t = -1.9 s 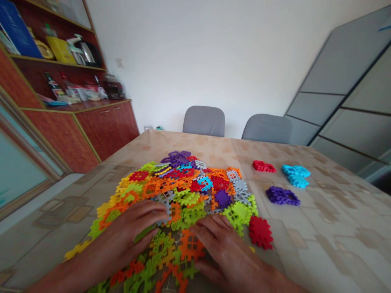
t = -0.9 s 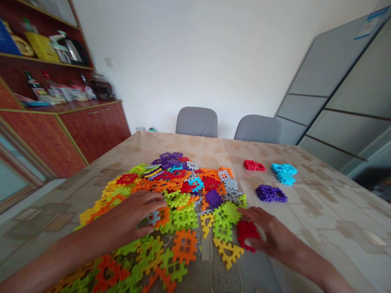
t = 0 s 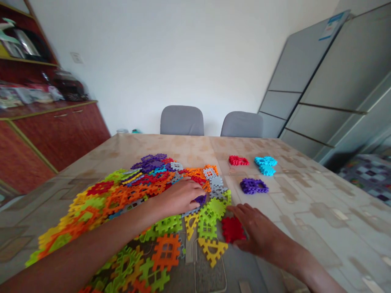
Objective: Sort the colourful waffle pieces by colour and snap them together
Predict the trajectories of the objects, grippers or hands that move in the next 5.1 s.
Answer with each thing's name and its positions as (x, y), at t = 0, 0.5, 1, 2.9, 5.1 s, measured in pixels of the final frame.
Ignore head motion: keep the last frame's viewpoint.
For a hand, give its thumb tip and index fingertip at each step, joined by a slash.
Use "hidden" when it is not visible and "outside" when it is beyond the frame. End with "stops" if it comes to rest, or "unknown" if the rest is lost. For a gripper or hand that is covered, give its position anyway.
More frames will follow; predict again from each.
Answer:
solid purple square waffle piece: (200, 199) (178, 238) (179, 230) stops
light blue window waffle piece: (179, 185) (179, 185) hidden (178, 185) (183, 199)
left hand: (197, 203)/(203, 201) (166, 242)/(188, 244) (204, 190)/(203, 185) (178, 190)/(183, 169) (181, 210)/(188, 203)
right hand: (239, 242)/(224, 212) (237, 232)/(226, 223) (234, 217)/(226, 216) unknown

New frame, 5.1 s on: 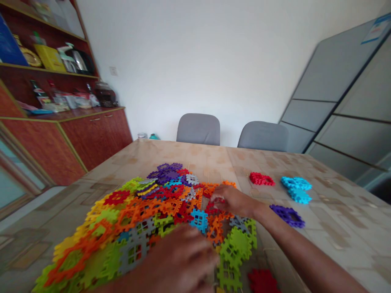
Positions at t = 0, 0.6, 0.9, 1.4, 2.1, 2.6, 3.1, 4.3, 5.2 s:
red window waffle piece: (117, 198) (116, 197) (115, 197) (114, 197) outside outside outside outside outside
red ring waffle piece: hidden hidden hidden hidden (175, 196) (211, 212) outside outside outside
left hand: (199, 241)/(206, 232) (166, 199)/(170, 189) (161, 203)/(166, 191) (120, 198)/(128, 190) outside outside outside outside unknown
right hand: (215, 207)/(213, 209) (179, 199)/(181, 192) (177, 201)/(180, 191) (174, 206)/(169, 197) (177, 196)/(177, 191) (210, 225)/(202, 211) outside outside outside

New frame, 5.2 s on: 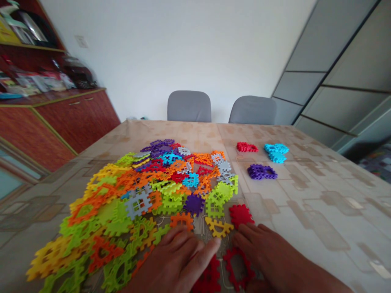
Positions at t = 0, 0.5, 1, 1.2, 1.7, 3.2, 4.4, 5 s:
red window waffle piece: (208, 276) (203, 254) stops
red ring waffle piece: (238, 268) (237, 251) stops
red triangle waffle piece: (203, 171) (203, 171) (203, 171) (204, 170) (200, 170) (203, 210) stops
red ring waffle piece: hidden hidden hidden hidden hidden hidden (191, 157) (211, 168)
red cut-out waffle piece: hidden hidden hidden hidden (149, 163) (175, 215) (163, 206) (163, 206)
left hand: outside/(218, 246) (208, 259)/(216, 244) (178, 183)/(185, 181) (155, 151)/(157, 153) (156, 168)/(163, 164) (158, 213)/(184, 209) (164, 208)/(176, 191) (162, 206)/(174, 193)
right hand: (249, 289)/(228, 248) (250, 282)/(230, 243) (215, 172)/(211, 178) (199, 173)/(200, 171) (196, 175)/(197, 172) (217, 174)/(208, 177) (186, 159)/(186, 156) (208, 171)/(206, 170)

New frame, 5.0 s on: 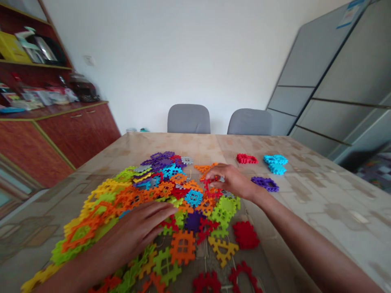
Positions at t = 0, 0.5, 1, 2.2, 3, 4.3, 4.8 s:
red ring waffle piece: (212, 182) (249, 280) (247, 287) (249, 282) stops
red window waffle piece: hidden hidden (180, 193) (180, 190) hidden (196, 263) (211, 288)
red ring waffle piece: hidden hidden hidden hidden hidden (197, 260) (222, 288)
left hand: (163, 226)/(175, 210) (161, 223)/(175, 210) (158, 227)/(174, 214) (173, 194)/(175, 197) unknown
right hand: (210, 186)/(207, 184) (240, 277)/(236, 278) outside/(225, 273) (244, 266)/(239, 257) (256, 256)/(235, 225) (245, 236)/(239, 233) outside/(212, 266)

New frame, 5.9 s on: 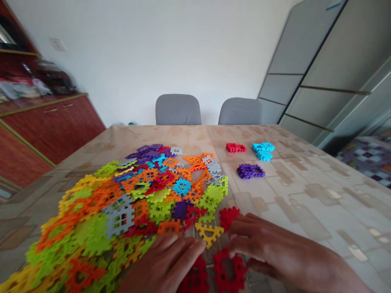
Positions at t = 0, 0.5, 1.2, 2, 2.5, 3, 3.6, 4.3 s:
red ring waffle piece: (163, 181) (163, 181) (163, 181) (163, 181) (163, 181) (163, 181) (165, 176) (230, 262)
left hand: outside/(210, 243) outside/(213, 247) outside/(214, 248) outside/(216, 249) outside/(214, 252) unknown
right hand: (239, 261)/(227, 267) outside/(198, 265) outside/(211, 247) (255, 287)/(215, 246) (239, 277)/(210, 244) (233, 289)/(215, 249) (226, 246)/(219, 239) (238, 210)/(235, 211)

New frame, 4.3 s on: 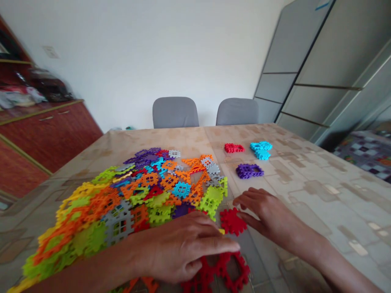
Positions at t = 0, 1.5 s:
left hand: (204, 255)/(241, 250) outside/(204, 254)
right hand: (239, 211)/(235, 212) (241, 291)/(207, 247)

